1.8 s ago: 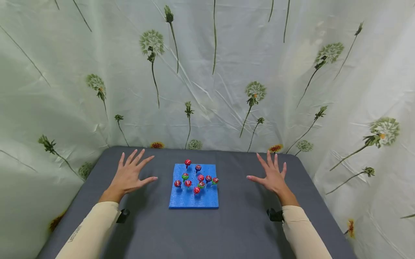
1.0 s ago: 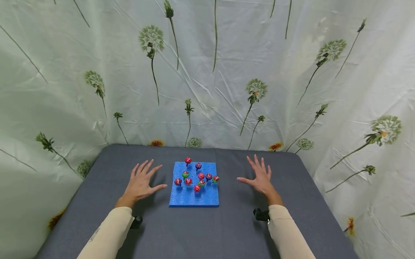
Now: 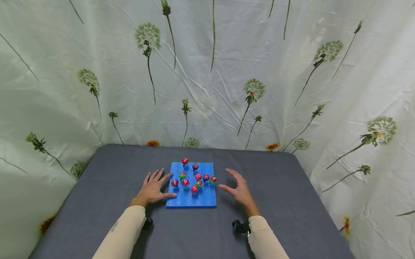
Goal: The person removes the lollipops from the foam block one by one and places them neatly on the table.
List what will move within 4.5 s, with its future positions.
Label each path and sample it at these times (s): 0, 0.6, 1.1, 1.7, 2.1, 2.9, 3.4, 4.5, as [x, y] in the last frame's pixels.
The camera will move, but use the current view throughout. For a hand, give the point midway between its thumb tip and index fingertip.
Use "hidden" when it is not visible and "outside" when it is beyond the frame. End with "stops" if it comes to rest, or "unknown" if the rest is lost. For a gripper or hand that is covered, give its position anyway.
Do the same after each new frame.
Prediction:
green-wrapped lollipop: [213, 179] [213, 179] [213, 180] [213, 179] [212, 179] [213, 178] [215, 175] [223, 172]
right hand: [221, 179] [214, 181] [210, 181] [209, 181] [209, 181] [209, 180] [212, 177] [222, 173]

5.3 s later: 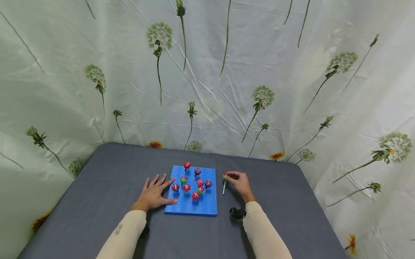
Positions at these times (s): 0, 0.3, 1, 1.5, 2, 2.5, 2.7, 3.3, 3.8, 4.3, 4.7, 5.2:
right hand: [223, 177] [220, 177] [220, 177] [222, 176] [222, 177] [218, 179] [214, 181] [208, 184] stops

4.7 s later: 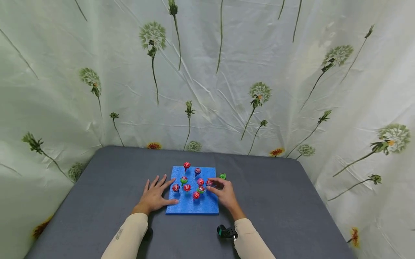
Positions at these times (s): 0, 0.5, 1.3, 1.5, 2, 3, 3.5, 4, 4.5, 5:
purple-wrapped lollipop: [209, 183] [210, 181] [217, 176] [220, 175] [229, 175] stops
right hand: [205, 184] [207, 183] [215, 177] [219, 175] [227, 176] stops

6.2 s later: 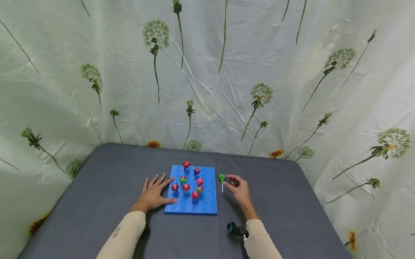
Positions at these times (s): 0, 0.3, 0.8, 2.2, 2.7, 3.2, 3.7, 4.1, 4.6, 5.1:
green-wrapped lollipop: [200, 189] [200, 189] [200, 189] [200, 189] [200, 189] [205, 185] [211, 184] [215, 186] [221, 188] [232, 187]
right hand: [224, 181] [217, 183] [207, 188] [198, 191] [199, 190] [203, 187] [209, 186] [213, 186] [219, 187] [231, 188]

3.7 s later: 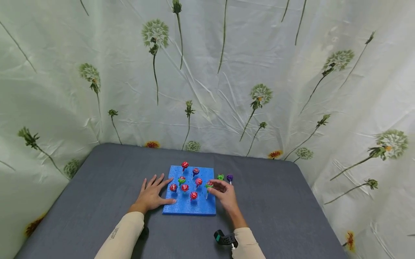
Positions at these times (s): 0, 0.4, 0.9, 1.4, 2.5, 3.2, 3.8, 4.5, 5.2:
green-wrapped lollipop: [209, 185] [214, 187] [220, 188] [231, 188] [239, 179] [237, 179] stops
right hand: [207, 187] [211, 186] [218, 188] [230, 188] [236, 178] [236, 177] [236, 176] [238, 176] [236, 180]

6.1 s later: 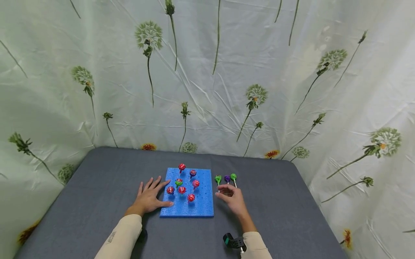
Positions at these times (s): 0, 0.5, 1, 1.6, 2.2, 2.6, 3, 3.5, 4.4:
red-wrapped lollipop: [191, 197] [191, 197] [191, 197] [191, 198] [192, 194] [195, 192] [205, 189] [217, 185] [235, 181]
right hand: [215, 192] [202, 198] [192, 199] [187, 199] [188, 196] [191, 194] [202, 190] [215, 186] [233, 181]

